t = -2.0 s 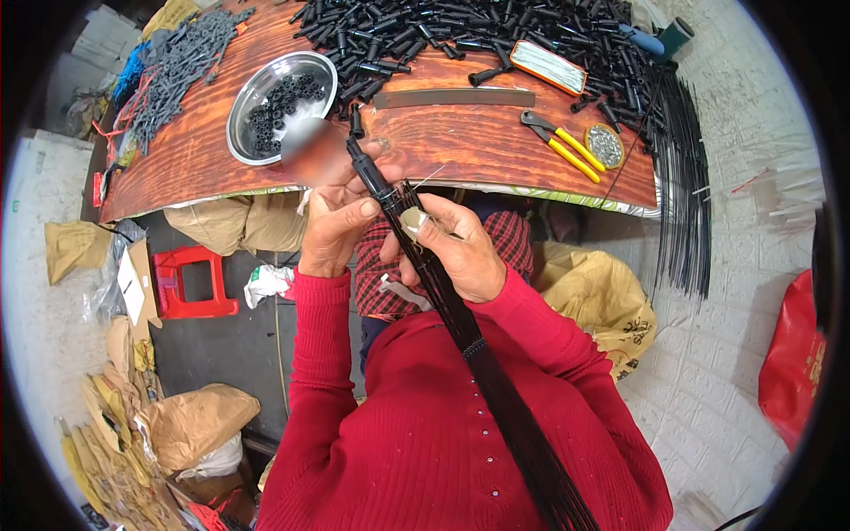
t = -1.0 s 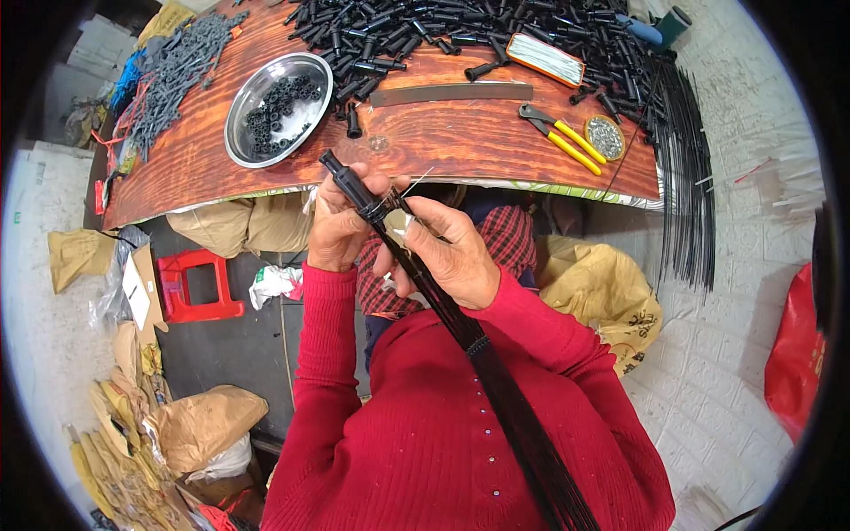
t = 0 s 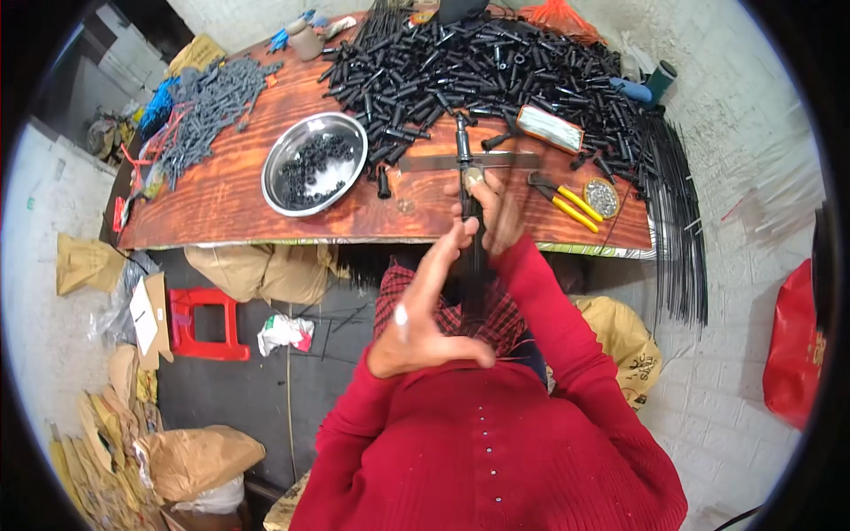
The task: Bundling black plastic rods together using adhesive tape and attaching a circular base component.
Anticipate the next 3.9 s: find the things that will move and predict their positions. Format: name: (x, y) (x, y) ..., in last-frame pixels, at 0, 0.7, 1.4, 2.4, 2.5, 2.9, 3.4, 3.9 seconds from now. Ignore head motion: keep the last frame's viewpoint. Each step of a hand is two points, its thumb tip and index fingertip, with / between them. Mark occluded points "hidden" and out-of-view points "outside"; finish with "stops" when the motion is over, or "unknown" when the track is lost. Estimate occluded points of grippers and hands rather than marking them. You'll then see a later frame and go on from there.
bundle of black rods with wired plastic hub: (474, 255) (410, 233) (406, 236) (406, 242) (407, 242) (406, 240) (408, 244) (407, 253)
left hand: (496, 361)/(456, 225) (387, 164)/(385, 158) (387, 165)/(386, 157) (386, 176)/(381, 161) (385, 175)/(382, 163) (386, 174)/(383, 163) (398, 187)/(390, 164) (378, 236)/(373, 176)
right hand: (473, 183)/(460, 176) (402, 167)/(403, 146) (402, 194)/(406, 159) (408, 200)/(403, 189) (408, 200)/(404, 188) (410, 199)/(409, 189) (406, 207)/(412, 211) (411, 213)/(416, 205)

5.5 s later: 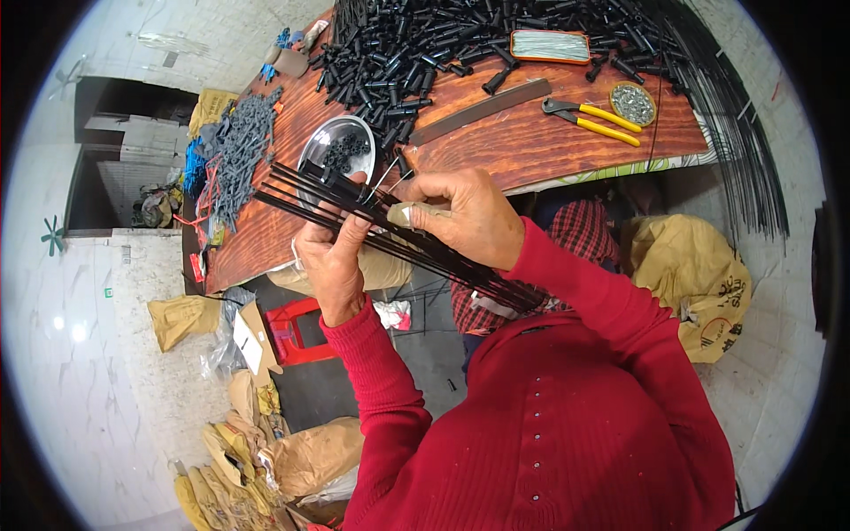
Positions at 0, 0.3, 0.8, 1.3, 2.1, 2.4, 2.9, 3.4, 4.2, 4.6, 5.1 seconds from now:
bundle of black rods with wired plastic hub: (405, 244) (405, 244) (401, 250) (400, 253) (390, 235) (398, 233) (401, 239) (401, 227) (401, 233) (390, 245) (290, 258)
left hand: (369, 209)/(357, 181) (364, 211)/(350, 181) (366, 221)/(357, 192) (360, 224)/(353, 194) (356, 211)/(347, 161) (362, 208)/(358, 177) (362, 218)/(357, 186) (366, 201)/(357, 172) (369, 206)/(365, 179) (359, 231)/(343, 188) (249, 215)/(225, 172)
right hand: (402, 216)/(405, 208) (405, 214)/(398, 205) (407, 222)/(406, 212) (401, 231)/(400, 216) (393, 220)/(403, 213) (397, 217)/(409, 211) (399, 220)/(408, 214) (404, 206)/(406, 206) (400, 213)/(406, 211) (391, 221)/(399, 215) (306, 231)/(318, 220)

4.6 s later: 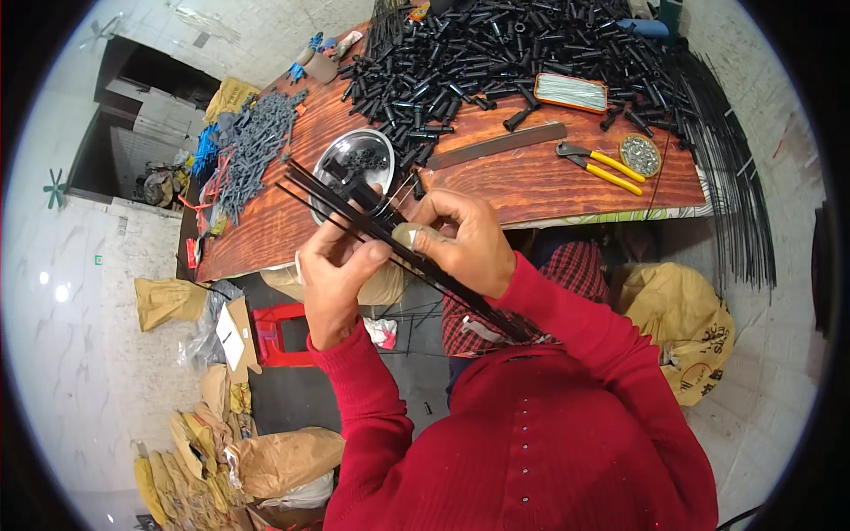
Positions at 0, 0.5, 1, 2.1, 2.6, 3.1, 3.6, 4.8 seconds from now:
bundle of black rods with wired plastic hub: (406, 258) (322, 250) (388, 260) (403, 259) (408, 250) stops
left hand: (383, 239)/(371, 197) (292, 201)/(269, 157) (359, 233)/(343, 204) (381, 228)/(365, 201) (391, 222)/(372, 197) (394, 220)/(378, 194) stops
right hand: (410, 235)/(418, 231) (343, 227)/(359, 219) (395, 241)/(394, 231) (408, 235)/(410, 229) (417, 223)/(414, 214) (419, 219)/(425, 217) (422, 220)/(428, 218) (430, 219)/(424, 212)

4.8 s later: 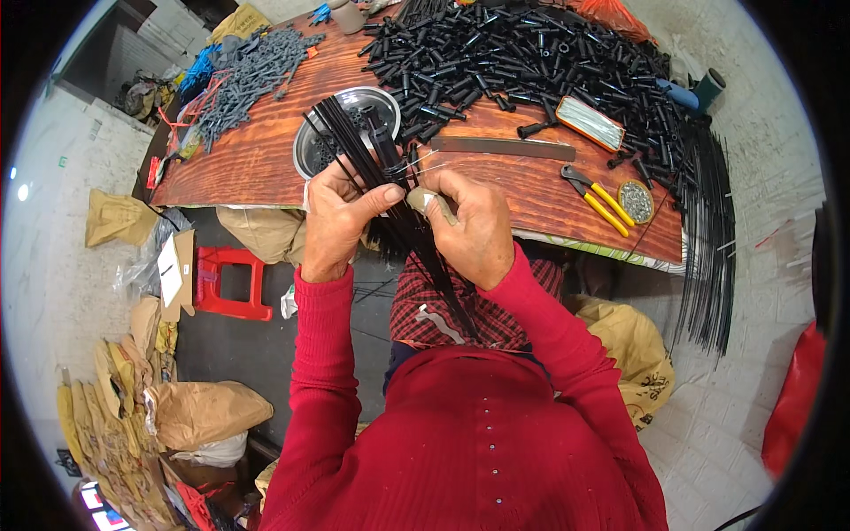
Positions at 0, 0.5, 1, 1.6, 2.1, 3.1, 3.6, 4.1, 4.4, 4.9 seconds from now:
left hand: (400, 189)/(390, 153) (398, 195)/(391, 157) (396, 199)/(391, 157) (394, 204)/(387, 162) (396, 207)/(390, 164) (403, 214)/(400, 168) (414, 215)/(414, 170) (415, 191)/(409, 155) (413, 183)/(409, 150) (412, 185)/(406, 147)
right hand: (431, 198)/(427, 189) (425, 206)/(425, 196) (431, 206)/(432, 193) (414, 218)/(432, 206) (443, 217)/(442, 200) (425, 214)/(422, 196) (443, 211)/(437, 196) (448, 195)/(451, 170) (435, 208)/(438, 190) (432, 195)/(434, 194)

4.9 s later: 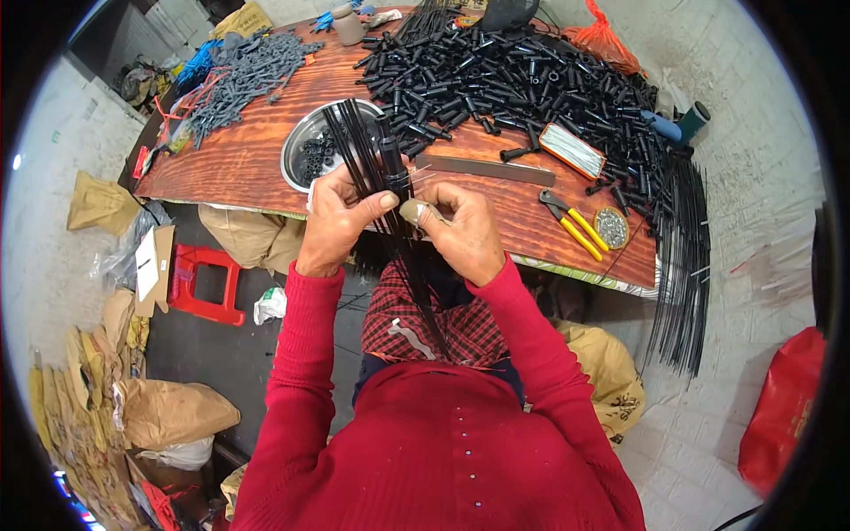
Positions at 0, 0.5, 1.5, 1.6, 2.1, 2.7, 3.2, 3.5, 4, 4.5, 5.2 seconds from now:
left hand: (397, 197)/(394, 161) (397, 195)/(397, 163) (399, 206)/(393, 169) (404, 211)/(398, 173) (416, 205)/(408, 168) (411, 191)/(400, 160) (392, 188)/(389, 144) (396, 199)/(389, 154) (401, 202)/(394, 162) (400, 196)/(391, 158) (406, 200)/(400, 157)
right hand: (414, 210)/(416, 209) (409, 218)/(420, 208) (421, 222)/(423, 209) (418, 224)/(422, 209) (420, 220)/(421, 205) (418, 215)/(420, 201) (401, 217)/(412, 195) (393, 222)/(406, 205) (396, 222)/(401, 212) stops

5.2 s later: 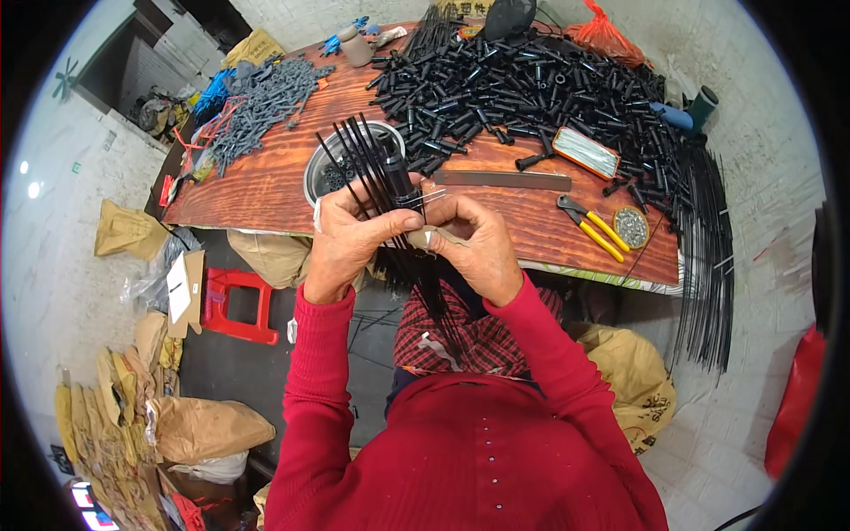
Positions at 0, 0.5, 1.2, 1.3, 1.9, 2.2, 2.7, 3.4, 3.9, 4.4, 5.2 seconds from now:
bundle of black rods with wired plastic hub: (405, 246) (406, 245) (404, 248) (403, 248) (389, 252) (386, 255) (395, 251) (405, 248) stops
left hand: (421, 219)/(413, 178) (414, 213)/(406, 177) (405, 220)/(402, 183) (405, 221)/(402, 184) (386, 231)/(380, 192) (383, 235)/(376, 197) (398, 230)/(386, 190) (416, 225)/(400, 186) (416, 220)/(402, 183) (419, 216)/(406, 179) (418, 227)/(405, 188)
right hand: (420, 238)/(428, 223) (427, 234)/(427, 209) (423, 232)/(426, 217) (423, 233)/(427, 218) (415, 256)/(412, 235) (412, 258)/(409, 236) (424, 250)/(419, 232) (444, 239)/(439, 212) (441, 241)/(431, 219) (450, 229)/(430, 208) (453, 239)/(435, 235)

